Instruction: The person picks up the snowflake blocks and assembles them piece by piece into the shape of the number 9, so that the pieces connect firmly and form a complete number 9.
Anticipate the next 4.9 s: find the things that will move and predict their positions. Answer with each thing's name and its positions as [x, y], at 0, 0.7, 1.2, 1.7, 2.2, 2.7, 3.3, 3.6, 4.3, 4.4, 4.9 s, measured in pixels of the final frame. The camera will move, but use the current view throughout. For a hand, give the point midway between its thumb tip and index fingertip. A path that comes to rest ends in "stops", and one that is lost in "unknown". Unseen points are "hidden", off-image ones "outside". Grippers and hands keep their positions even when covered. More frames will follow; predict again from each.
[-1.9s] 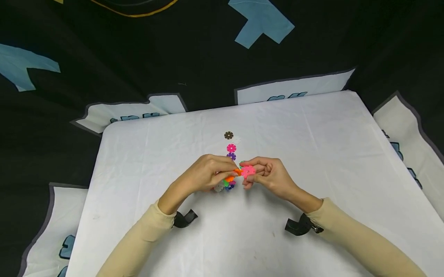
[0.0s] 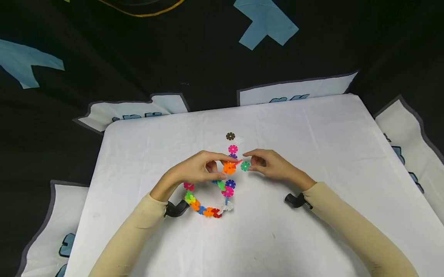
multicolored snowflake block ring assembly: [215, 183] [213, 185] [215, 188] [215, 190] [213, 188] [213, 189] [224, 171] [225, 167] [243, 167] stops
coral pink snowflake block: [239, 162] [238, 170] [244, 177] [245, 181] [242, 182] [241, 183] [248, 171] [245, 184] [251, 186] [251, 188] hidden
green snowflake block: [245, 165] [252, 167] [255, 173] [254, 176] [250, 178] [248, 180] [257, 169] [253, 188] [254, 195] stops
left hand: [227, 171] [231, 174] [236, 180] [237, 184] [235, 185] [236, 187] [210, 166] [220, 155] [220, 188] stops
right hand: [240, 162] [248, 169] [247, 177] [245, 181] [243, 182] [240, 182] [245, 172] [243, 190] [247, 194] stops

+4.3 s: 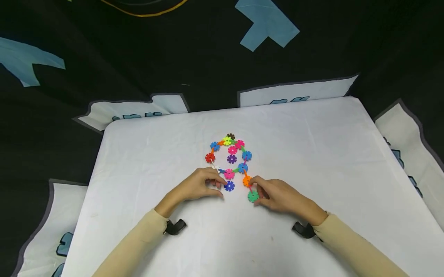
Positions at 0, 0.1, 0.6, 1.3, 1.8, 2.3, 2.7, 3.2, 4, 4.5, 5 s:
multicolored snowflake block ring assembly: [242, 168] [243, 167] [245, 166] [254, 159] [253, 159] [254, 161] [254, 161] [254, 162] [254, 162] [252, 168] [256, 164]
green snowflake block: [253, 196] [253, 196] [253, 197] [251, 185] [250, 190] [250, 191] [250, 192] [248, 192] [250, 190] [246, 197] [247, 192]
dark blue snowflake block: [230, 185] [230, 185] [230, 185] [228, 191] [239, 193] [241, 192] [239, 192] [239, 192] [240, 193] [240, 200] [236, 192]
left hand: [219, 188] [218, 190] [218, 188] [225, 193] [236, 194] [236, 193] [236, 193] [235, 194] [237, 196] [235, 195] [231, 195]
right hand: [245, 195] [243, 194] [244, 198] [244, 186] [244, 191] [245, 193] [244, 194] stops

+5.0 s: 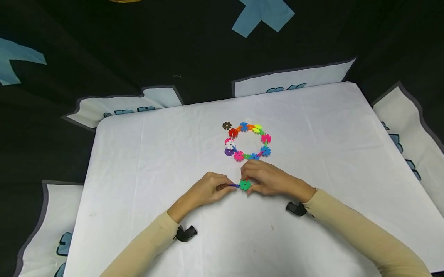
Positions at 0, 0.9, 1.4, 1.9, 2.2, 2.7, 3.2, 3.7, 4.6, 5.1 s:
multicolored snowflake block ring assembly: [254, 156] [256, 155] [254, 155] [256, 154] [263, 149] [263, 148] [263, 147] [260, 150] [258, 151] [261, 151]
green snowflake block: [245, 185] [246, 184] [246, 186] [250, 183] [257, 176] [256, 175] [258, 175] [258, 177] stops
dark blue snowflake block: [234, 185] [237, 185] [239, 187] [243, 186] [249, 179] [249, 178] [249, 179] [248, 181] [248, 184] [252, 183]
brown snowflake block: [227, 125] [227, 125] [227, 125] [227, 125] [228, 127] [215, 163] [210, 165] [239, 187] [244, 188] [246, 187]
purple snowflake block: [229, 152] [229, 152] [229, 152] [229, 152] [229, 153] [216, 171] [217, 174] stops
bright pink snowflake block: [228, 142] [228, 142] [228, 142] [228, 142] [229, 143] [230, 155] stops
left hand: [229, 188] [230, 190] [231, 191] [228, 170] [224, 137] [213, 164] [212, 169] [233, 186] [237, 189] [213, 174]
right hand: [239, 188] [240, 188] [241, 189] [244, 184] [249, 179] [247, 177] [245, 179] [244, 182] stops

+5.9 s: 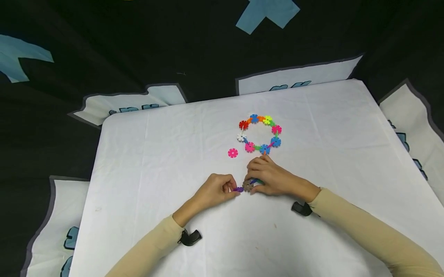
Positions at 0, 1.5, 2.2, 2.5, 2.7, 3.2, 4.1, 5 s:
purple snowflake block: [239, 189] [241, 192] [241, 191] [242, 191] [245, 191] [249, 195] stops
bright pink snowflake block: [232, 153] [232, 153] [232, 153] [232, 153] [232, 153] [232, 153] [238, 198] [242, 201]
left hand: [232, 191] [235, 194] [235, 194] [237, 194] [238, 193] [235, 178] [230, 197] [237, 201]

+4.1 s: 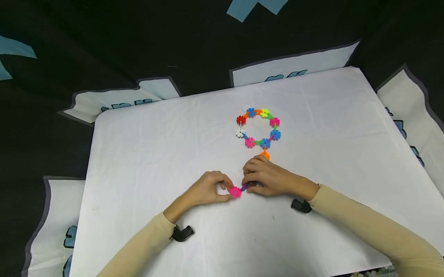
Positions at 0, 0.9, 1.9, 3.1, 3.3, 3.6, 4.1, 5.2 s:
multicolored snowflake block ring assembly: [265, 144] [265, 144] [265, 143] [262, 143] [263, 143] [259, 145] [239, 145] [238, 144]
coral pink snowflake block: hidden hidden hidden hidden [263, 166] [262, 168] [243, 167] [238, 165]
green snowflake block: hidden hidden hidden [263, 174] [263, 173] [263, 175] [243, 174] [237, 172]
dark blue snowflake block: hidden hidden hidden [257, 180] [258, 178] [259, 181] [238, 180] [231, 176]
brown snowflake block: hidden hidden hidden [252, 186] [254, 184] [254, 187] [233, 186] [225, 181]
purple snowflake block: [245, 187] [245, 189] [248, 191] [247, 192] [249, 191] [249, 193] [227, 192] [219, 185]
bright pink snowflake block: [235, 192] [239, 195] [243, 196] [242, 199] [244, 198] [243, 199] [220, 198] [210, 190]
left hand: [227, 192] [234, 195] [238, 196] [237, 200] [238, 200] [237, 201] [214, 197] [209, 191]
right hand: [240, 189] [240, 190] [245, 191] [246, 177] [257, 160] [255, 160] [236, 157] [241, 139]

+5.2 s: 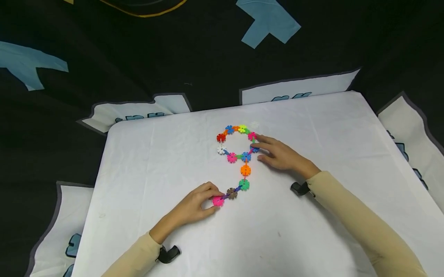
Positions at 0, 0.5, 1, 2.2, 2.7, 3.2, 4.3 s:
dark blue snowflake block: [238, 189] [245, 191] [246, 190] [247, 189] hidden hidden hidden
brown snowflake block: [232, 193] [239, 195] [240, 196] [242, 195] [242, 195] [242, 195] hidden
purple snowflake block: [225, 197] [233, 200] [235, 201] [237, 200] stops
bright pink snowflake block: [218, 201] [226, 205] [229, 206] [231, 205] stops
white snowflake block: hidden [254, 125] [254, 125] [249, 166] [230, 187] [218, 199] [222, 209]
left hand: [217, 202] [224, 205] [227, 207] [223, 189] [223, 188] [213, 197] [219, 211]
right hand: [248, 153] [241, 161] [242, 149] [244, 167] [226, 186] [224, 199] [227, 205]

